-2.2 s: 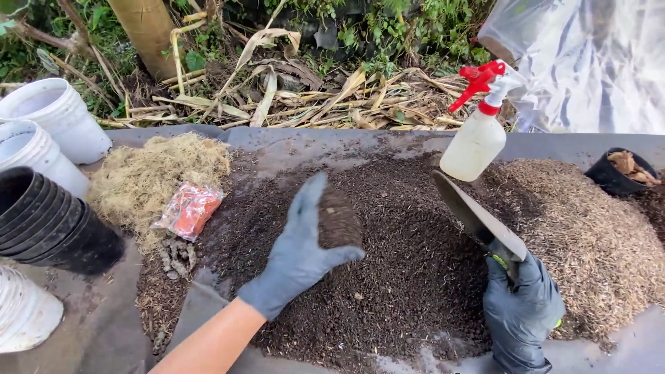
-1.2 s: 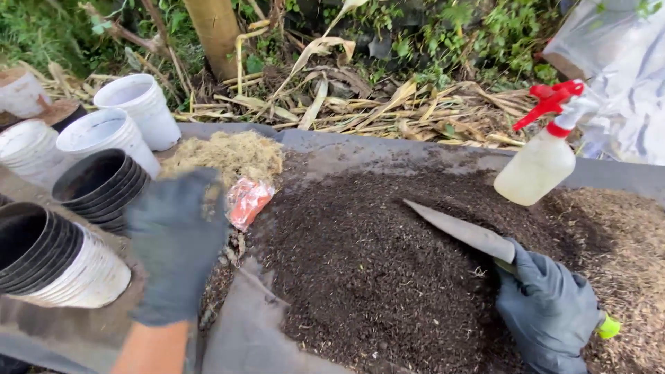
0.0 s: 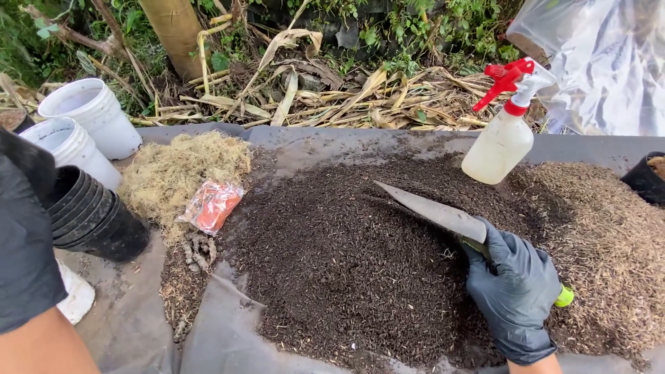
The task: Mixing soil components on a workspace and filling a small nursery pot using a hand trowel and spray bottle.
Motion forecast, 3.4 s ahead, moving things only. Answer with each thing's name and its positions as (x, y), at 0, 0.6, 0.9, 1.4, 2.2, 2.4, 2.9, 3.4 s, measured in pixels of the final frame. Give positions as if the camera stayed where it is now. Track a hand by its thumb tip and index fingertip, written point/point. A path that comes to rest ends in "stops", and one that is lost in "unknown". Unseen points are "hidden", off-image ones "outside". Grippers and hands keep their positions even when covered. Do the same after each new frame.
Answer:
metal hand trowel with green-tipped handle: (468, 230) (513, 185) (478, 177) (465, 178) (448, 169) (450, 185) (504, 221) (545, 228)
small black nursery pot: (29, 168) (305, 199) (303, 199) (272, 192) (281, 193) (286, 196) (308, 207) (318, 210)
left hand: (32, 152)/(44, 136) (329, 229)/(299, 200) (331, 226)/(272, 175) (258, 194)/(252, 171) (315, 223)/(251, 176) (317, 228)/(252, 177) (328, 246)/(276, 184) (339, 248)/(283, 187)
right hand: (471, 243)/(480, 219) (511, 187)/(529, 205) (482, 188)/(494, 185) (465, 188)/(466, 183) (453, 181)/(455, 164) (463, 186)/(461, 179) (516, 232)/(510, 200) (556, 221)/(570, 237)

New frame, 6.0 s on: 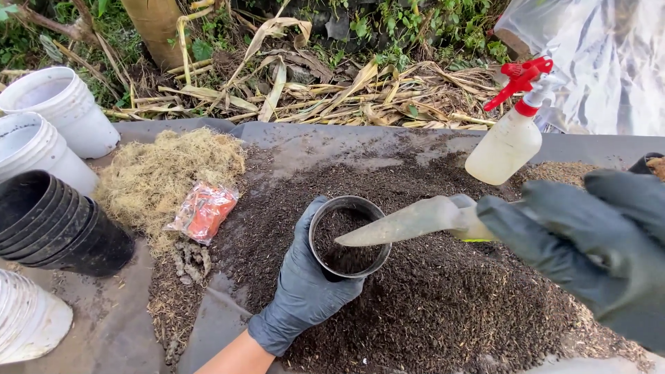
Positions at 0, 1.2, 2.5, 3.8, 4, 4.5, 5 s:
metal hand trowel with green-tipped handle: (452, 218) (443, 225) (544, 166) (466, 226) stops
small black nursery pot: (349, 239) (351, 241) (354, 232) (380, 228) stops
small tuft of pale dried moss: hidden hidden hidden (208, 116) (225, 90) (382, 228) (367, 233)
left hand: (365, 270)/(323, 199) (370, 270)/(334, 201) (370, 268)/(329, 200) (207, 117)/(195, 113) (220, 95)/(211, 83) (374, 229)/(378, 220) (339, 206)/(343, 214)
right hand: (533, 244)/(516, 210) (564, 175)/(468, 199) (584, 181)/(600, 144) (545, 244)/(530, 229) (542, 243)/(528, 230) (544, 249)/(530, 235) (543, 251)/(527, 237)

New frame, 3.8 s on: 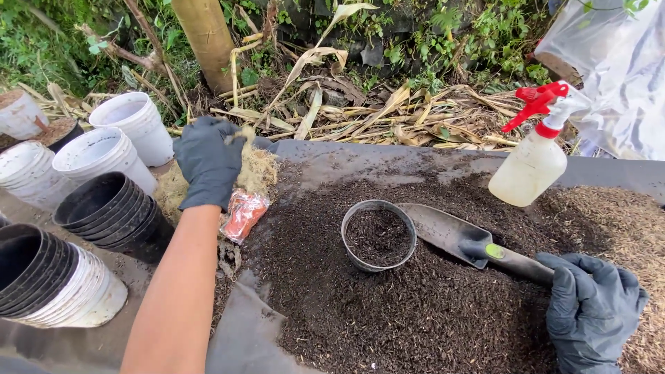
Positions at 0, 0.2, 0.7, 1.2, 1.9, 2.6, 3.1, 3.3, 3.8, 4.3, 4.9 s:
metal hand trowel with green-tipped handle: (480, 247) (478, 247) (481, 248) (481, 248) (477, 247) (522, 252) outside outside (470, 290) (374, 360) (574, 349)
small black nursery pot: (378, 238) (378, 238) (378, 238) (378, 238) (378, 238) (322, 213) (310, 212) (314, 213) (300, 209) (276, 201) (313, 216)
small tuft of pale dried moss: (245, 135) (257, 115) (390, 241) (377, 245) (371, 243) (326, 221) (316, 220) (319, 221) (306, 215) (281, 209) (316, 224)
left hand: (244, 136)/(236, 132) (254, 118)/(248, 108) (383, 242)/(388, 233) (352, 219)/(356, 226) (340, 209)/(339, 177) (352, 236)/(306, 187) (342, 232)/(295, 189) (346, 235)/(297, 191) (335, 230)/(272, 185) (310, 231)/(247, 182) (330, 251)/(293, 194)
right hand: (561, 270)/(547, 254) (557, 269)/(544, 255) (557, 275)/(545, 260) (556, 277)/(542, 262) (517, 277)/(524, 252) (535, 268)/(525, 236) outside/(538, 349) outside/(507, 371) (486, 292)/(474, 276) (388, 358)/(396, 350) (579, 361)/(568, 323)

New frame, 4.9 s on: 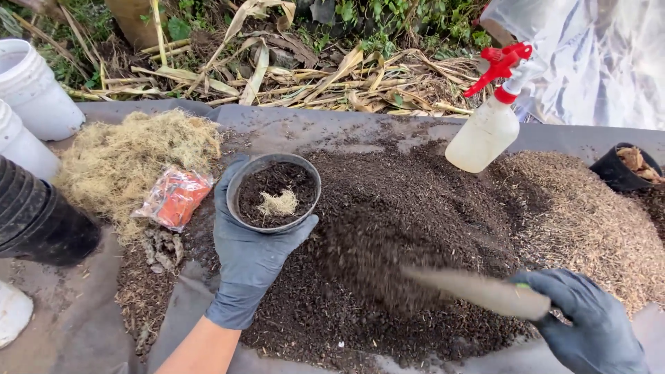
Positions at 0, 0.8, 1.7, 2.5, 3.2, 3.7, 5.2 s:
metal hand trowel with green-tipped handle: (525, 301) (500, 211) (532, 229) (462, 181) (460, 230) (498, 222) (471, 151)
small black nursery pot: (273, 194) (296, 201) (289, 201) (274, 196) (268, 194) (266, 196) (281, 203)
small tuft of pale dried moss: (277, 204) (293, 210) (288, 211) (276, 206) (270, 204) (271, 204) (284, 211)
left hand: (296, 232)/(247, 169) (322, 231)/(262, 171) (316, 234)/(257, 174) (308, 224)/(237, 168) (303, 223)/(233, 168) (300, 231)/(234, 171) (311, 237)/(254, 173)
right hand: (528, 310)/(521, 279) (507, 226)/(508, 215) (532, 241)/(534, 261) (464, 196)/(473, 195) (489, 240)/(452, 212) (504, 241)/(488, 203) (477, 153)/(485, 171)

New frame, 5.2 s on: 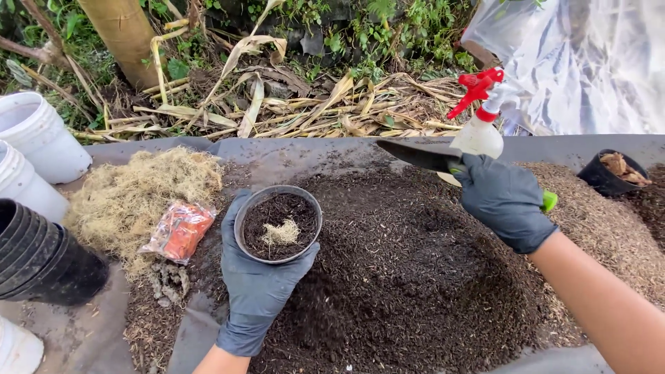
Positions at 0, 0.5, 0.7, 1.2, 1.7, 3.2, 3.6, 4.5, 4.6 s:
metal hand trowel with green-tipped handle: (455, 165) (451, 200) (437, 189) (428, 249) (500, 246) (414, 227) (493, 253) (471, 369) outside
left hand: (308, 256)/(252, 199) (307, 257)/(253, 199) (294, 248)/(246, 198) (276, 250)/(253, 198) (316, 255)/(259, 199) (312, 251)/(250, 197) stops
right hand: (461, 167)/(471, 183) (454, 209)/(461, 234) (437, 199)/(440, 200) (471, 254)/(426, 227) (508, 260)/(504, 238) (443, 242)/(405, 209) (504, 259)/(503, 245) unknown

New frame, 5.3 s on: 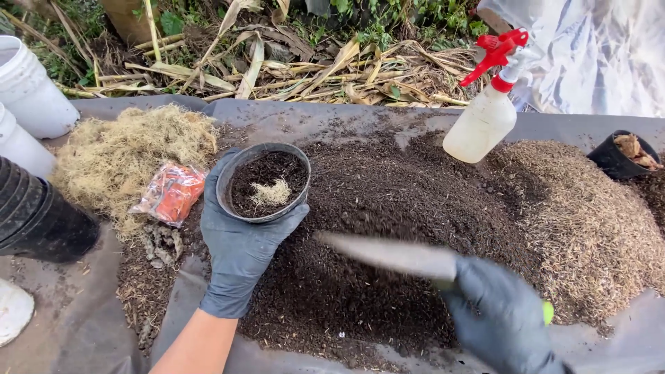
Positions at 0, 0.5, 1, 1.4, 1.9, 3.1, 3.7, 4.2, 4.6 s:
metal hand trowel with green-tipped handle: (442, 266) (409, 262) (525, 333) (484, 271) (407, 215) (471, 230) (404, 146) (420, 141) (482, 208)
small black nursery pot: (264, 184) (269, 186) (278, 190) (276, 190) (270, 190) (273, 190) (263, 187) (257, 184) (276, 191)
small tuft of pale dried moss: (270, 193) (274, 195) (284, 200) (282, 200) (276, 200) (278, 200) (270, 195) (264, 192) (281, 200)
left hand: (301, 212)/(240, 158) (306, 214)/(239, 159) (293, 224)/(255, 167) (313, 218)/(252, 162) (308, 221)/(246, 163) (309, 219)/(247, 164) (303, 209)/(231, 159) (298, 208)/(226, 159) (314, 220)/(249, 164)
right hand: (444, 281)/(440, 266) (416, 273)/(422, 271) (543, 344)/(526, 317) (518, 282)/(480, 253) (432, 226)/(416, 188) (475, 242)/(477, 232) (398, 148)/(415, 166) (423, 154)/(416, 138) (507, 210)/(488, 194)

